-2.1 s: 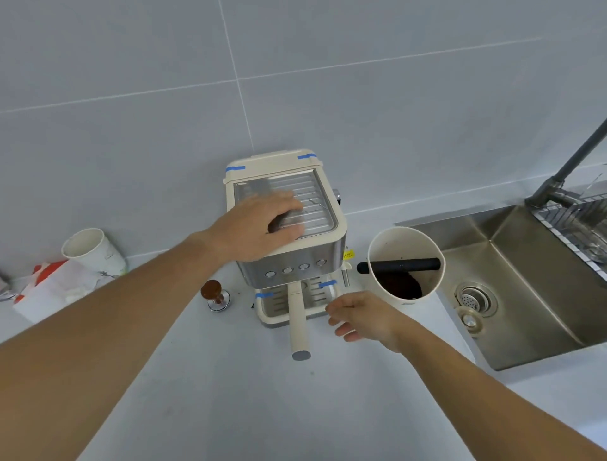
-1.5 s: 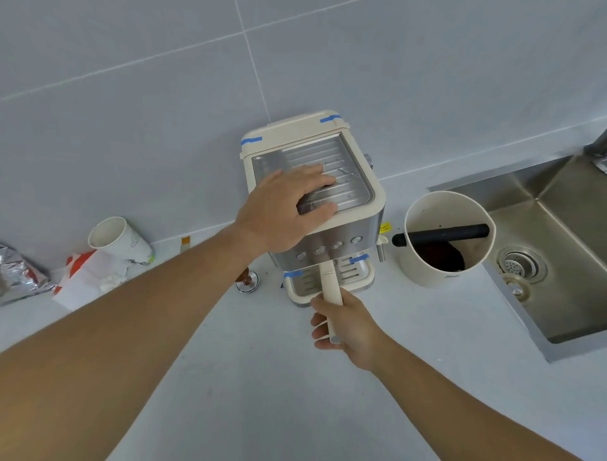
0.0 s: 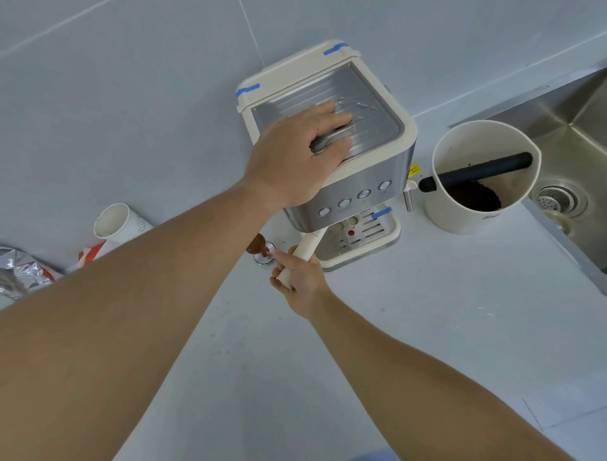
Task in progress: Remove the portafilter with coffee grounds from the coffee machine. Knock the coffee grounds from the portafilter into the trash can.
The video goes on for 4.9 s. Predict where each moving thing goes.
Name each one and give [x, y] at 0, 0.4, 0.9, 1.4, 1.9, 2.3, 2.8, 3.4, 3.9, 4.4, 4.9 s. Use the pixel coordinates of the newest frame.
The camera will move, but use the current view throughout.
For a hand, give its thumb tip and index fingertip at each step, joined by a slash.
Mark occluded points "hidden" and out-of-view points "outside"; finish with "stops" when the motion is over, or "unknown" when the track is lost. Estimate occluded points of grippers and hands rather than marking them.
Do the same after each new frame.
cream-handled portafilter: [307, 247] [336, 257] [400, 290] [538, 261] outside [554, 160] [514, 171] [518, 170] [520, 169] [542, 163] [551, 176]
left hand: [347, 137]/[351, 112] [346, 136]/[352, 111] [343, 141]/[348, 114] [368, 129]/[355, 129] [408, 113]/[380, 108] [400, 110]/[371, 90] [395, 111]/[369, 92] [393, 113]/[370, 90] [394, 112]/[369, 91] [393, 111]/[369, 89] [396, 107]/[372, 91]
right hand: [272, 255]/[290, 257] [297, 286]/[314, 283] [373, 339]/[394, 332] [507, 321]/[530, 311] [577, 228]/[556, 228] [532, 203]/[528, 199] [510, 208]/[518, 201] [511, 209]/[520, 195] [512, 205]/[519, 194] [525, 198]/[513, 193] [546, 211]/[505, 200]

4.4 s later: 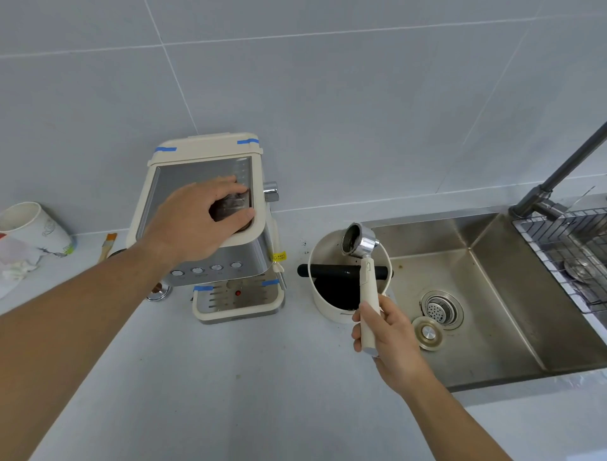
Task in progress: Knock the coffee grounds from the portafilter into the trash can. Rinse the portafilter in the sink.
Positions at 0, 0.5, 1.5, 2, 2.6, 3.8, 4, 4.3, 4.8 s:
cream-handled portafilter: [367, 283] [358, 297] [376, 298] [462, 272] [580, 269] [572, 263] [578, 264] [585, 266] [589, 266]
thin dark metal faucet lever: [579, 200] [579, 200] [579, 200] [579, 200] [579, 200] [585, 199] [569, 206] [565, 210] [567, 211]
left hand: [251, 209]/[246, 184] [251, 207]/[247, 187] [247, 211]/[244, 211] [362, 239]/[367, 240] [591, 253]/[581, 262] [578, 249]/[582, 258] [584, 252]/[589, 257] [591, 255]/[596, 259] [596, 252]/[603, 255]
right hand: [355, 307]/[354, 300] [352, 325]/[337, 305] [370, 320]/[356, 302] [463, 299]/[442, 290] [578, 295]/[581, 301] [590, 214]/[584, 199] [584, 218]/[576, 194] [591, 221]/[578, 201] [596, 218]/[584, 206]

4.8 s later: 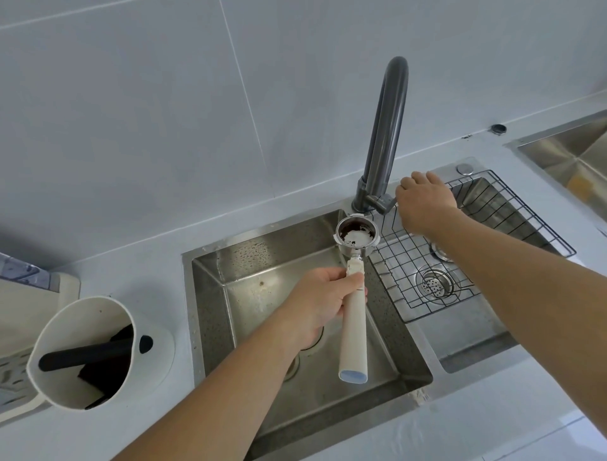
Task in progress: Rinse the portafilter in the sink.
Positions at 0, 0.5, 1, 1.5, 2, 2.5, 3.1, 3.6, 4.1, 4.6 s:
cream-handled portafilter: [355, 297] [359, 302] [350, 294] [350, 297] [337, 301] [351, 303] [352, 285] [348, 294] [326, 309] [331, 308]
left hand: [363, 277]/[368, 280] [367, 282]/[371, 283] [357, 279]/[362, 275] [362, 276]/[366, 281] [347, 291]/[354, 294] [358, 286]/[365, 289] [359, 269]/[365, 271] [360, 281]/[364, 277] [341, 301]/[344, 286] [341, 293]/[346, 300]
right hand: [410, 210]/[405, 194] [411, 215]/[406, 198] [418, 207]/[413, 193] stops

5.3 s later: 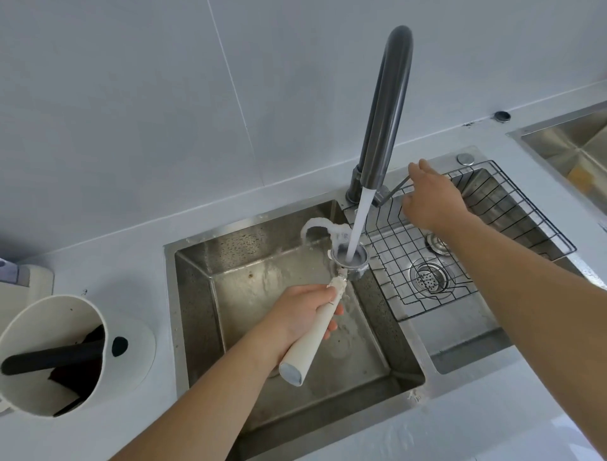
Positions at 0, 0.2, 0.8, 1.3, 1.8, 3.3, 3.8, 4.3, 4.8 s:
cream-handled portafilter: [326, 308] [323, 305] [328, 304] [329, 306] [312, 317] [281, 300] [283, 307] [266, 314] [230, 308]
thin dark metal faucet lever: [398, 187] [400, 186] [400, 186] [401, 186] [401, 185] [401, 172] [399, 175] stops
left hand: [335, 292]/[343, 295] [332, 291]/[341, 292] [334, 285]/[346, 290] [336, 285]/[354, 295] [323, 301]/[330, 308] [286, 288]/[287, 273] [289, 294]/[290, 279] [272, 299]/[273, 283] [227, 283]/[239, 274]
right hand: [414, 196]/[414, 168] [408, 198]/[419, 166] [402, 200]/[413, 181] [406, 201]/[420, 166] [397, 195]/[400, 181] [391, 190]/[407, 160] [393, 198]/[410, 165] [374, 216]/[390, 190] [226, 339]/[236, 335]

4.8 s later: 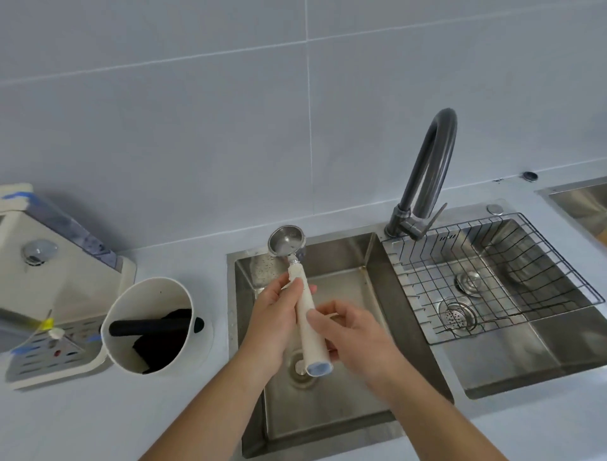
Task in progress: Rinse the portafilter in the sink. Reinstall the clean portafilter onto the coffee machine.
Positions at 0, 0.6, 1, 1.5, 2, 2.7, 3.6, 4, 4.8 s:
cream-handled portafilter: [303, 297] [262, 314] [205, 368] outside outside outside outside outside outside
left hand: [300, 279]/[307, 274] [260, 295]/[270, 291] [211, 349]/[221, 336] outside outside outside outside outside outside
right hand: [305, 315]/[306, 318] [255, 366]/[254, 342] [181, 441]/[191, 402] outside outside outside outside outside outside

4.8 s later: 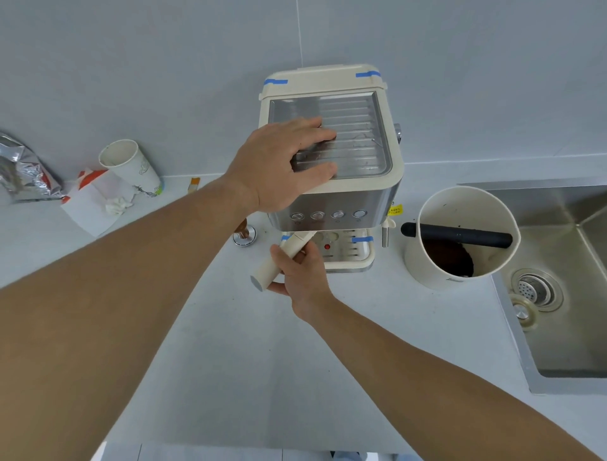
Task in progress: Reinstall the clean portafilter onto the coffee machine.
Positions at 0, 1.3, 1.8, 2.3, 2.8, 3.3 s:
cream-handled portafilter: [289, 250] [275, 247] [270, 243] [308, 258] [329, 258] [328, 258]
right hand: [271, 248]/[281, 241] [256, 240]/[272, 235] [252, 237]/[270, 228] [291, 270]/[296, 244] [315, 277]/[310, 252] [313, 267]/[314, 251]

